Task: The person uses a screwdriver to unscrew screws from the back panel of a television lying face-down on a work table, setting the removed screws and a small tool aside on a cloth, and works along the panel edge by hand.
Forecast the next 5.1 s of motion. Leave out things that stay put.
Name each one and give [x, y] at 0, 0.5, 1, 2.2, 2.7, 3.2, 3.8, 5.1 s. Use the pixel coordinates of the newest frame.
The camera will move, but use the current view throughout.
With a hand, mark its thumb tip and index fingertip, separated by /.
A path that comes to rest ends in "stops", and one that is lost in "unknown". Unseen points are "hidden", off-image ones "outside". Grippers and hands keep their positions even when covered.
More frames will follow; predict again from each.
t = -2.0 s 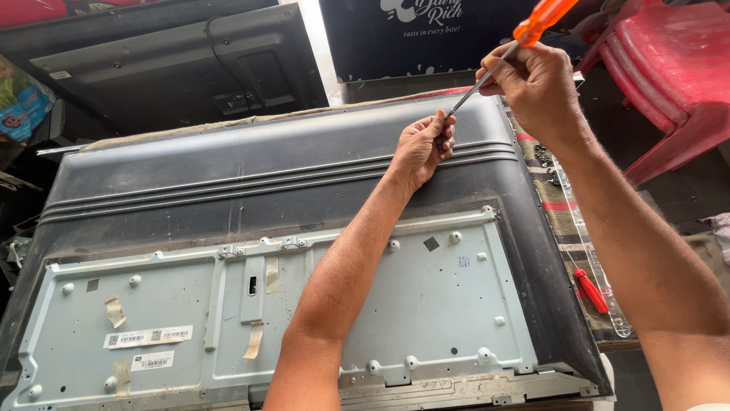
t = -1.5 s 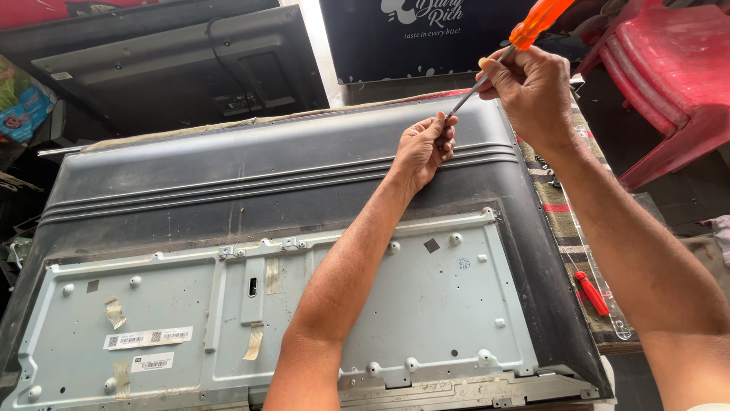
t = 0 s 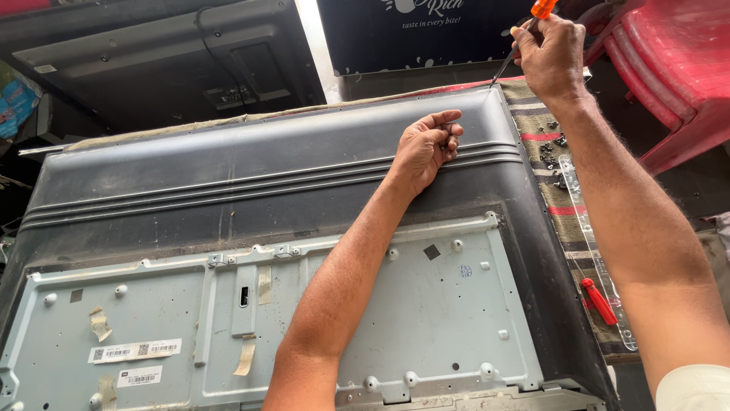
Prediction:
large orange-handled screwdriver: [530, 25] [522, 32] [526, 35] [497, 55] [500, 108] [441, 221] stops
small red screwdriver: [595, 297] [595, 297] [595, 297] [595, 297] [595, 297] [595, 297] [582, 305] [475, 273]
small dark screw: [490, 87] [487, 89] [489, 97] [442, 130] hidden hidden hidden hidden
left hand: [445, 134]/[457, 114] [446, 137]/[458, 117] [441, 129]/[455, 122] [437, 132]/[449, 134] [421, 127]/[435, 128] [390, 113]/[403, 114] [436, 122]/[447, 123] [437, 123]/[449, 129]
right hand: [514, 26]/[513, 31] [504, 28]/[507, 39] [511, 33]/[511, 40] [478, 59]/[477, 67] [490, 115]/[497, 128] [461, 229]/[477, 229] [582, 315]/[595, 308] [477, 284]/[474, 266]

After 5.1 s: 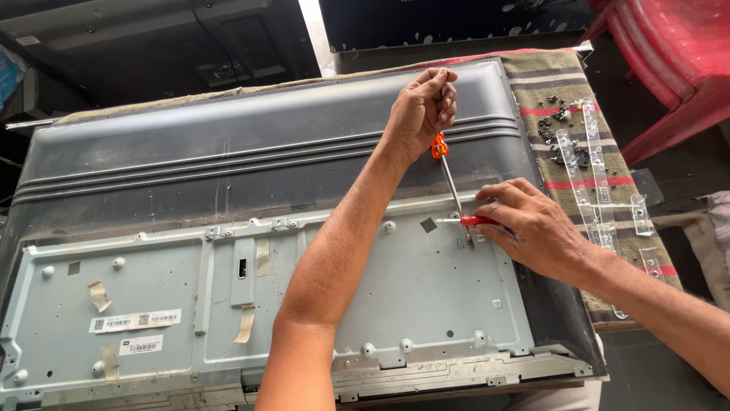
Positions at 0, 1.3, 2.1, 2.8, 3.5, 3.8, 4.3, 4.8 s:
small red screwdriver: [476, 220] [505, 67] [501, 57] [526, 36] hidden hidden hidden hidden
small dark screw: hidden [459, 79] [460, 79] [498, 58] hidden hidden hidden hidden
left hand: [441, 71]/[453, 76] [452, 76]/[463, 85] [453, 74]/[469, 83] [428, 67]/[446, 62] [406, 70]/[423, 72] [409, 70]/[426, 73] stops
right hand: [478, 228]/[476, 211] [491, 73]/[492, 66] [495, 67]/[491, 59] [518, 43]/[518, 36] [548, 11]/[545, 8] [508, 52]/[512, 47] [518, 52]/[513, 52] [513, 46]/[514, 45]

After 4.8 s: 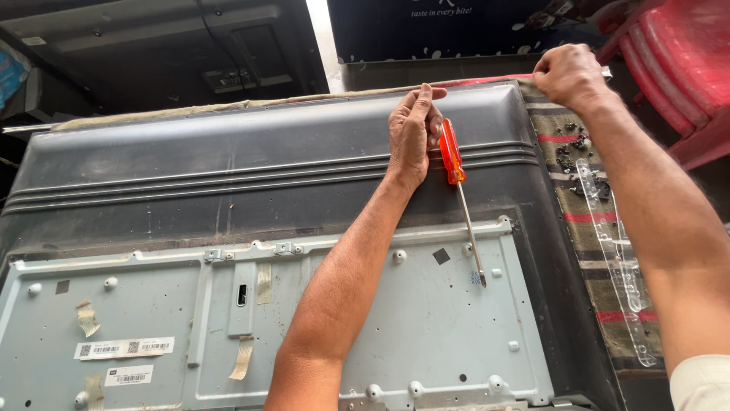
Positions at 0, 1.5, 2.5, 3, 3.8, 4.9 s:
small red screwdriver: hidden [522, 77] hidden hidden [542, 55] hidden
left hand: [427, 89]/[445, 95] [470, 44]/[472, 67] [468, 51]/[470, 69] [478, 56]/[480, 68] [495, 87]/[507, 83] [491, 76]/[497, 77]
right hand: [528, 70]/[529, 69] [500, 79]/[504, 75] [492, 80]/[507, 76] [547, 34]/[542, 37] [540, 45]/[540, 42] [501, 85]/[521, 82]

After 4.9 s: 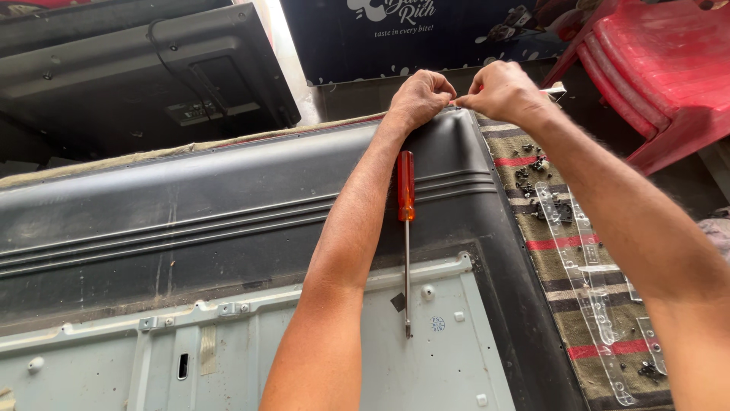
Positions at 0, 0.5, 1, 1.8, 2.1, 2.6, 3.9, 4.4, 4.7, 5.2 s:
right hand: [458, 105]/[478, 100] [463, 106]/[469, 104] [465, 103]/[467, 101] [462, 106]/[461, 100] [460, 103]/[463, 101] [462, 103]/[466, 101] stops

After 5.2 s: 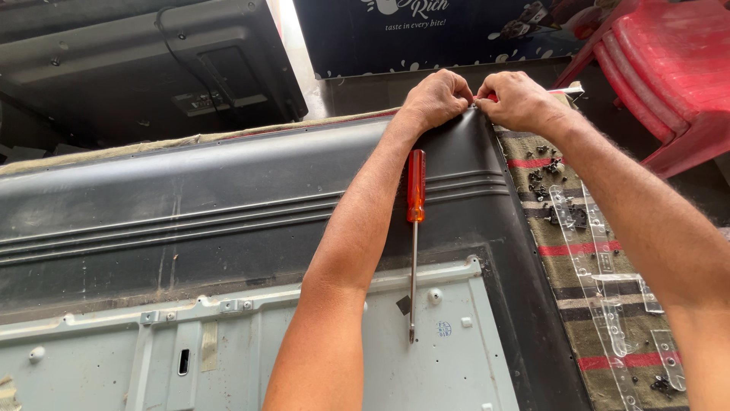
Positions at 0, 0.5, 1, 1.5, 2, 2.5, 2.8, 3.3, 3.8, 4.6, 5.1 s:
small red screwdriver: [492, 97] [485, 94] [495, 88] [504, 81] [515, 74] [496, 78] [496, 79] [491, 79] [494, 76] stops
left hand: [467, 103]/[472, 103] [465, 100]/[473, 99] [463, 102]/[474, 101] [463, 103]/[474, 102] [463, 103]/[476, 101] [463, 104]/[479, 101] [463, 104]/[479, 101] [464, 104]/[478, 102] [465, 103]/[479, 100] [413, 70]/[430, 58] [421, 76]/[431, 54]
right hand: [477, 102]/[483, 99] [476, 102]/[480, 98] [476, 101]/[477, 96] [478, 98]/[482, 99] [512, 41]/[514, 48] [491, 62]/[499, 61] [491, 62]/[498, 62] [484, 62]/[496, 61] [478, 82]/[494, 71] [480, 81]/[503, 77] [480, 86]/[499, 74]

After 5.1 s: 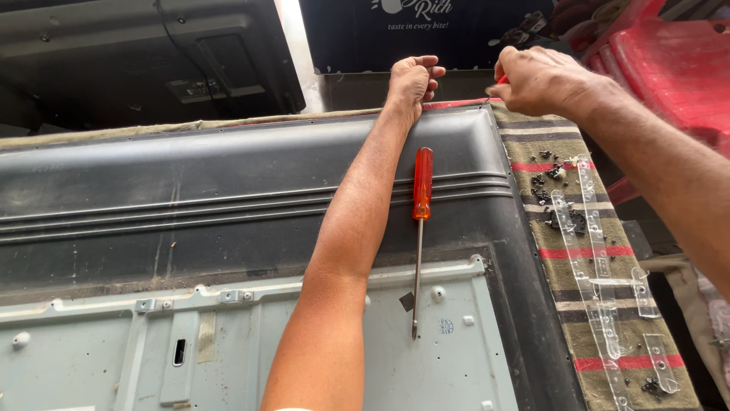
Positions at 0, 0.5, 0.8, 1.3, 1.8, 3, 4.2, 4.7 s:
left hand: [427, 76]/[438, 55] [439, 55]/[444, 56] [445, 47]/[445, 58] [444, 48]/[443, 56] [444, 48]/[445, 56] [458, 42]/[453, 65] [506, 55]/[494, 87] [514, 97]/[507, 123]
right hand: [485, 89]/[504, 79] [481, 85]/[501, 75] [487, 89]/[506, 77] [485, 86]/[503, 79] [483, 84]/[508, 83] [480, 84]/[504, 85] [514, 81]/[516, 79] [518, 122]/[516, 117]

